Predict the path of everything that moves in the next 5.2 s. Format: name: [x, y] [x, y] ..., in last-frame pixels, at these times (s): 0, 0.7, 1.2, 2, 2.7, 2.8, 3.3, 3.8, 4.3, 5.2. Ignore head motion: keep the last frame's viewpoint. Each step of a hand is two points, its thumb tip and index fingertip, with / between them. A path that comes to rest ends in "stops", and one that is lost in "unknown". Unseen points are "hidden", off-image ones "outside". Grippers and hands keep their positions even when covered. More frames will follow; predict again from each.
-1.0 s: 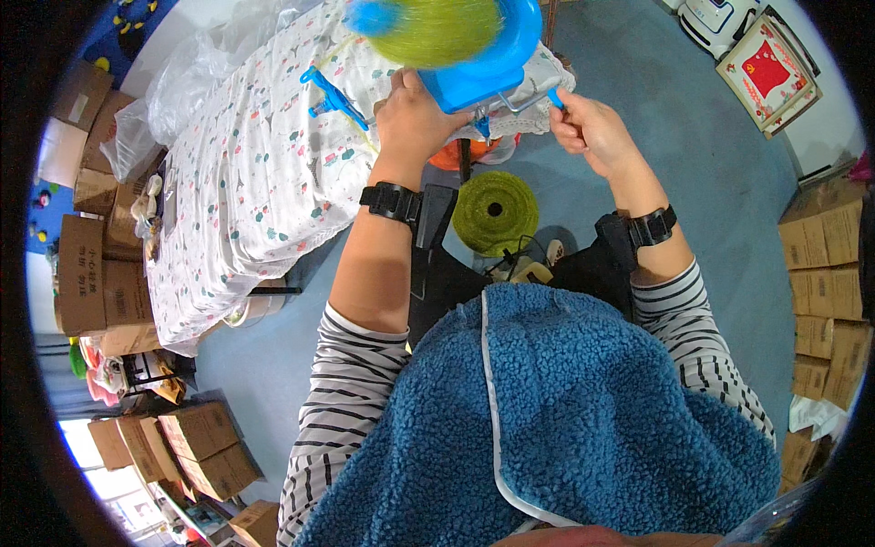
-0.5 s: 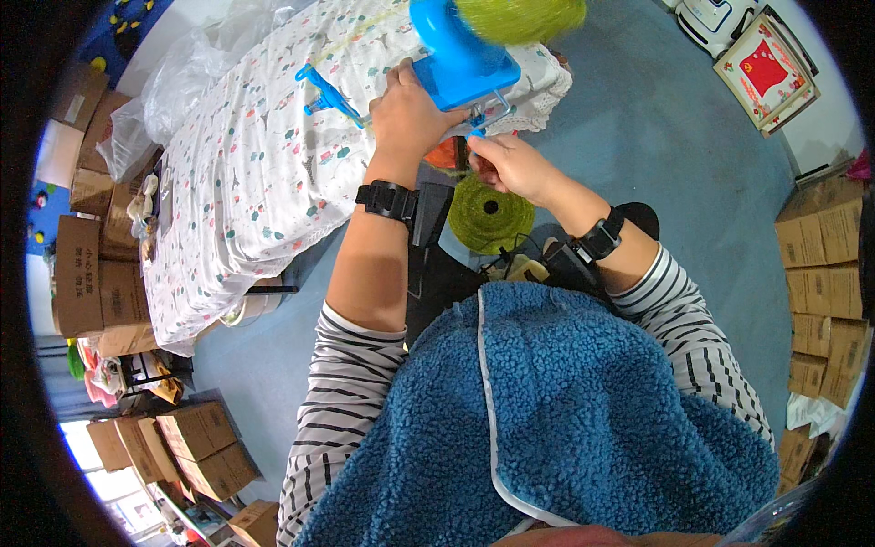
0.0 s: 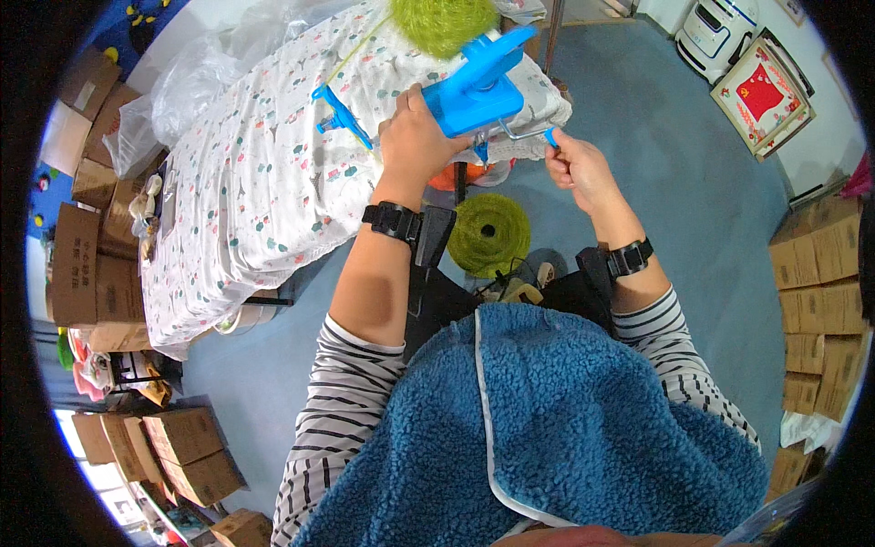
fuzzy green yarn ball: [443, 21] [491, 15] [452, 51] [488, 7] [500, 5] [521, 45] [446, 11] [465, 54] [487, 7] [429, 31]
right hand: [553, 129]/[550, 158] [477, 171]/[485, 198] [552, 123]/[549, 153] [503, 167]/[508, 194] [511, 122]/[501, 160] [494, 136]/[487, 176] [531, 154]/[529, 178] [514, 118]/[507, 156] [505, 163]/[505, 189] [473, 156]/[481, 192]

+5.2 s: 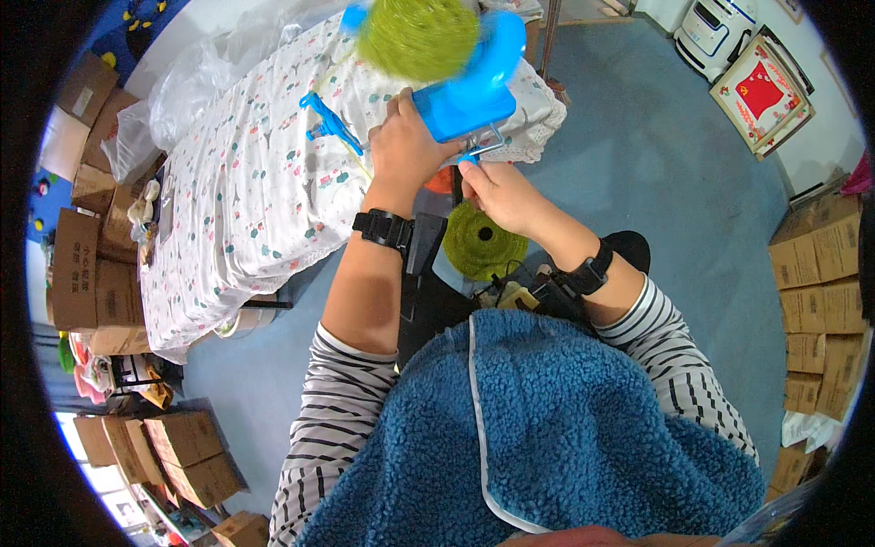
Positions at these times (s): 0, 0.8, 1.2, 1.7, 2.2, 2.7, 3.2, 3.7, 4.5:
fuzzy green yarn ball: [418, 34] [505, 29] [516, 38] [425, 41] [509, 15] [445, 41] [524, 21] [440, 40] [489, 9]
right hand: [464, 161]/[474, 197] [533, 113]/[529, 148] [462, 160]/[468, 194] [533, 148]/[535, 178] [508, 121]/[507, 163] [502, 166]/[507, 194] [548, 111]/[538, 143] [479, 165]/[482, 195] [516, 116]/[512, 152]

